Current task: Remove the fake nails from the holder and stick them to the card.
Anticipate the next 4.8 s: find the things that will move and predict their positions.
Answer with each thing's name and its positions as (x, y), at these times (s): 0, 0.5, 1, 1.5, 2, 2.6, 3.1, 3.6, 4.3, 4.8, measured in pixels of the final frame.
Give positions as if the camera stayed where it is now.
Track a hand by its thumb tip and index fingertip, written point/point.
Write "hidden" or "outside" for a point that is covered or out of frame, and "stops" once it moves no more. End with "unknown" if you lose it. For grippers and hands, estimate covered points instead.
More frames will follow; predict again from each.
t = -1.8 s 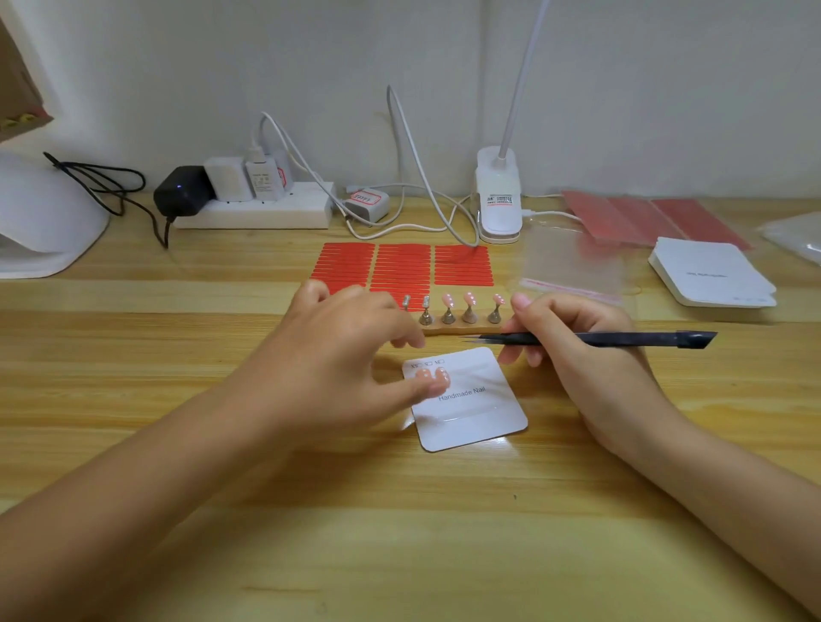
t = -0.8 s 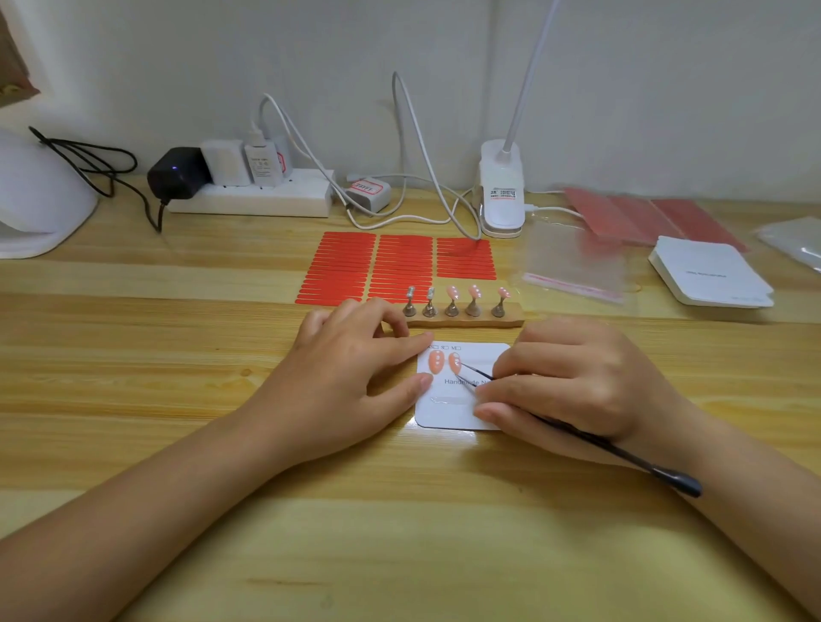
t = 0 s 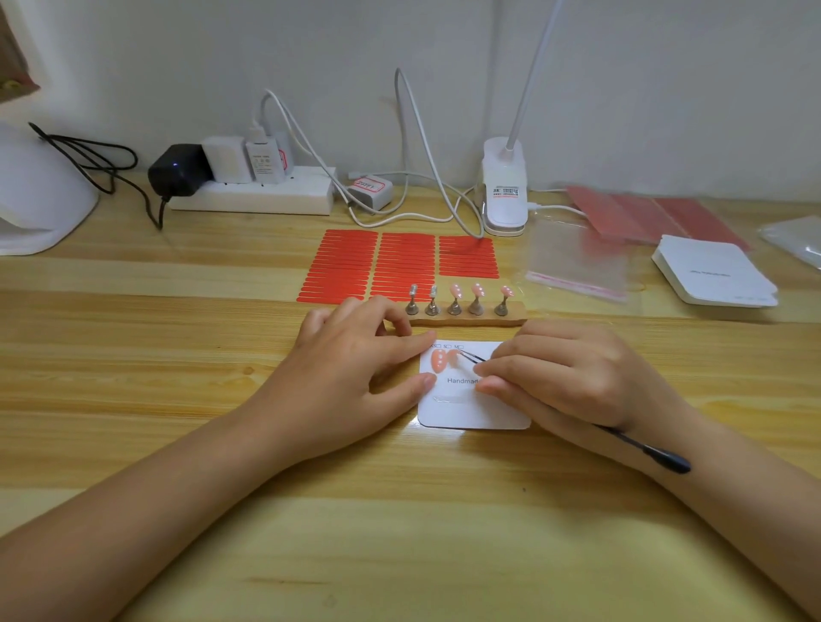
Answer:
black tweezers: (577, 415) (574, 422) (576, 434) (528, 376) (508, 383) (508, 369) (504, 375) (511, 377) (588, 352) (585, 373)
left hand: (436, 374)/(450, 335) (441, 378)/(449, 334) (438, 376)/(451, 330) (449, 388)/(446, 354) (452, 389)/(450, 353) (453, 388)/(451, 351) (452, 389)/(452, 352) (450, 388)/(452, 350) (439, 379)/(448, 341) (435, 376)/(447, 339)
right hand: (477, 358)/(488, 363) (476, 361)/(490, 367) (481, 364)/(513, 381) (470, 353)/(478, 346) (458, 368)/(477, 356) (457, 364)/(482, 350) (451, 373)/(481, 354) (455, 373)/(485, 355) (493, 344)/(519, 344) (491, 352)/(521, 359)

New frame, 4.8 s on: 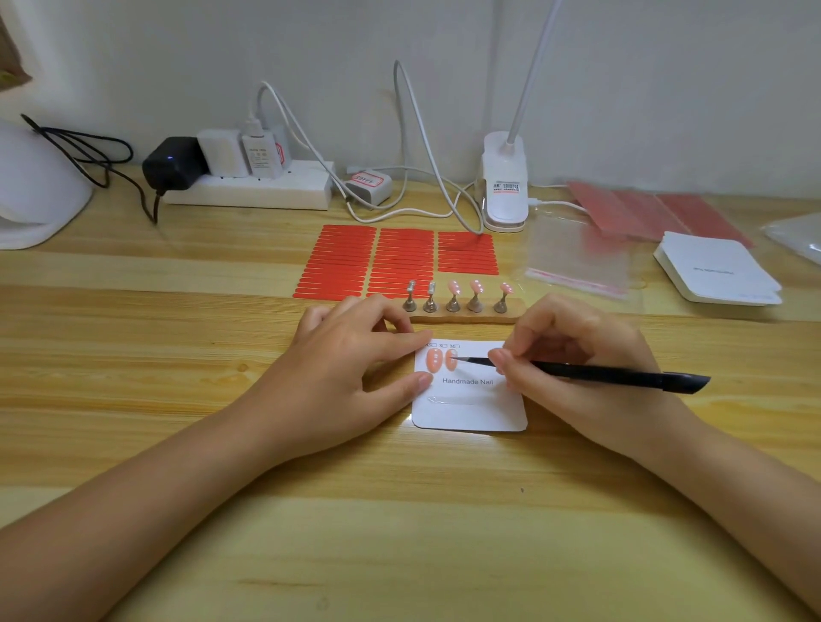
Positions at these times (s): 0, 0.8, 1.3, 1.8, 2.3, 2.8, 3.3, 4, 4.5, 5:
black tweezers: (585, 372) (580, 392) (583, 391) (584, 393) (585, 386) (583, 391) (589, 383) (617, 335) (618, 330) (613, 330)
left hand: (432, 374)/(445, 336) (434, 376)/(447, 337) (435, 376)/(447, 339) (435, 375)/(448, 337) (435, 376)/(446, 337) (435, 376)/(446, 337) (435, 375)/(446, 335) (437, 329)/(442, 289) (471, 305)/(468, 269) (465, 305)/(462, 300)
right hand: (489, 350)/(520, 357) (491, 358)/(508, 367) (493, 356)/(506, 365) (496, 356)/(509, 365) (496, 352)/(508, 359) (498, 355)/(509, 363) (497, 344)/(516, 354) (524, 308)/(516, 304) (516, 303)/(545, 299) (518, 298)/(532, 291)

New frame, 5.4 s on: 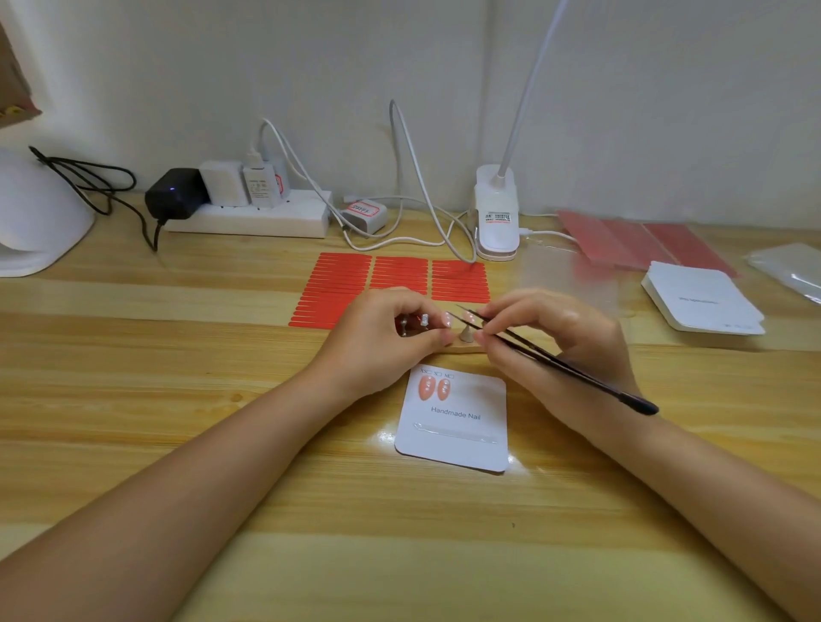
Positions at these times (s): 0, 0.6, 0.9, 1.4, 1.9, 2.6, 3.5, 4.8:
black tweezers: (558, 364) (556, 374) (555, 367) (561, 354) (570, 335) (590, 338) (615, 356) (591, 439)
white nail display card: (453, 417) (453, 417) (453, 417) (453, 417) (453, 417) (453, 417) (468, 411) (471, 409)
pink fake nail: (445, 318) (445, 318) (446, 318) (447, 317) (448, 309) (468, 301) (472, 317) (466, 384)
left hand: (455, 334)/(455, 331) (455, 335)/(452, 331) (456, 335)/(452, 329) (456, 335)/(451, 331) (455, 336)/(448, 332) (440, 299)/(449, 270) (439, 383)/(455, 381) (442, 399)/(453, 369)
right hand: (478, 334)/(481, 332) (478, 341)/(482, 344) (476, 339)/(477, 342) (475, 339)/(485, 335) (487, 321)/(503, 319) (498, 316)/(515, 316) (516, 327)/(531, 326) (509, 395)/(505, 400)

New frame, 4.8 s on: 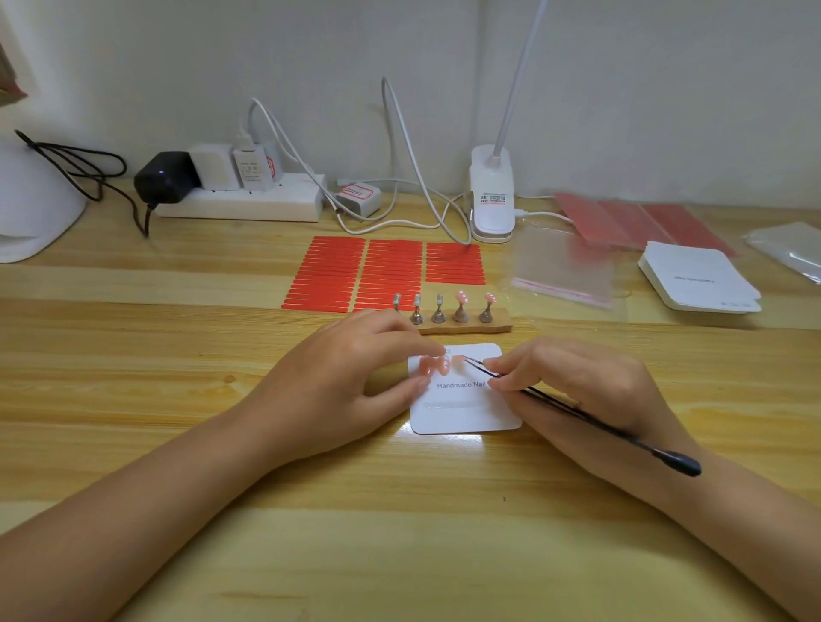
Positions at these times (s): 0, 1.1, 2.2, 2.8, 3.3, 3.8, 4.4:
black tweezers: (582, 415) (570, 430) (567, 444) (598, 359) (588, 370) stops
left hand: (434, 377)/(446, 349) (433, 374)/(447, 350) (434, 376)/(463, 361) (435, 375)/(456, 349) stops
right hand: (500, 373)/(497, 378) (501, 365)/(503, 383) (496, 383)/(501, 398) (499, 360)/(511, 354) (497, 371)/(510, 375) (501, 368)/(526, 372) (497, 375)/(514, 380)

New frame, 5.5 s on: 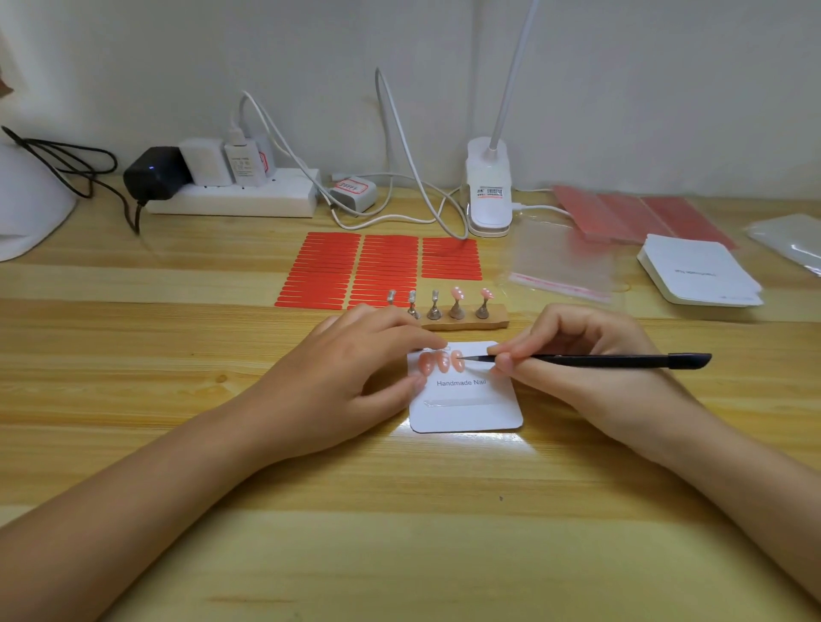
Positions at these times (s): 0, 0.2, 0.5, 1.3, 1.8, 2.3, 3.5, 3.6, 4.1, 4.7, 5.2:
black tweezers: (588, 360) (589, 356) (590, 358) (640, 325) (650, 330) (643, 362) (638, 343) (640, 324) (584, 333) (568, 347) (570, 336)
white nail display card: (463, 386) (463, 386) (463, 387) (449, 392) (453, 382) (439, 375) stops
left hand: (429, 375)/(449, 346) (427, 376)/(449, 344) (427, 375)/(445, 341) (441, 345)/(450, 341) (434, 370)/(447, 369) (467, 321)/(455, 285) (463, 310)/(465, 306) (464, 310)/(466, 307) (463, 309)/(465, 303) (460, 310)/(461, 303) (462, 310)/(459, 307)
right hand: (492, 362)/(507, 366) (493, 360)/(507, 361) (493, 360)/(505, 362) (604, 267)/(528, 307) (552, 319)/(575, 320) (545, 291)/(517, 326) (541, 314)/(538, 319) (539, 302)/(535, 297) (482, 301)/(497, 293) (481, 312)/(491, 311) (479, 306)/(487, 311)

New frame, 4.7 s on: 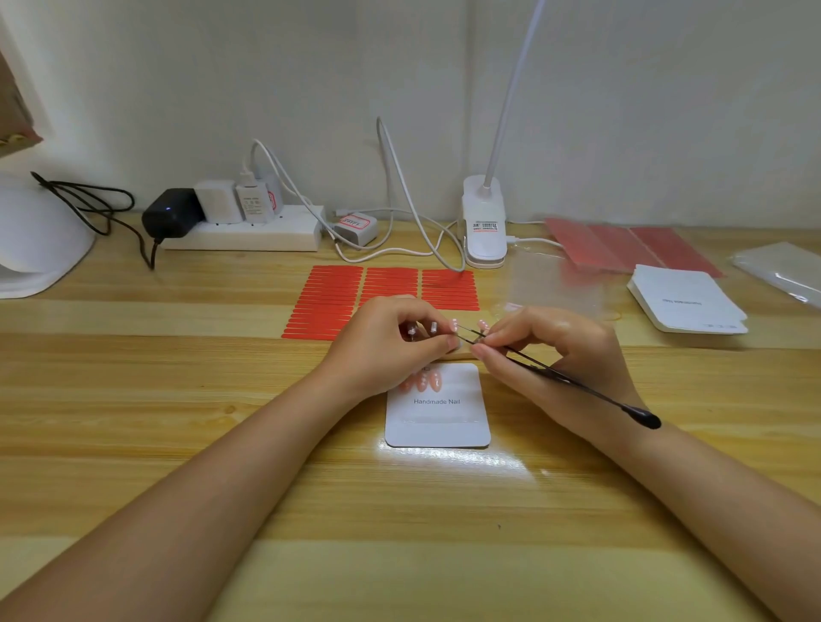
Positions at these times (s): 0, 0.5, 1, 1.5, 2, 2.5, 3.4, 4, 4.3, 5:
black tweezers: (559, 377) (561, 367) (574, 340) (583, 336) (619, 326) (588, 402) (561, 444) (556, 453) (553, 457) (583, 426)
pink fake nail: (454, 324) (454, 324) (458, 317) (468, 306) (480, 284) (461, 359) (450, 382) stops
left hand: (458, 341)/(458, 334) (460, 340)/(456, 338) (461, 343)/(456, 342) (460, 341)/(456, 339) (430, 299)/(450, 284) (395, 359)/(407, 370) (404, 396)/(413, 370) stops
right hand: (477, 344)/(486, 343) (475, 338)/(483, 342) (488, 317)/(500, 327) (496, 305)/(509, 316) (523, 285)/(533, 296) (488, 368)/(498, 381) (480, 384)/(503, 397) (481, 384)/(503, 405) (487, 393)/(505, 415) (481, 380)/(496, 393)

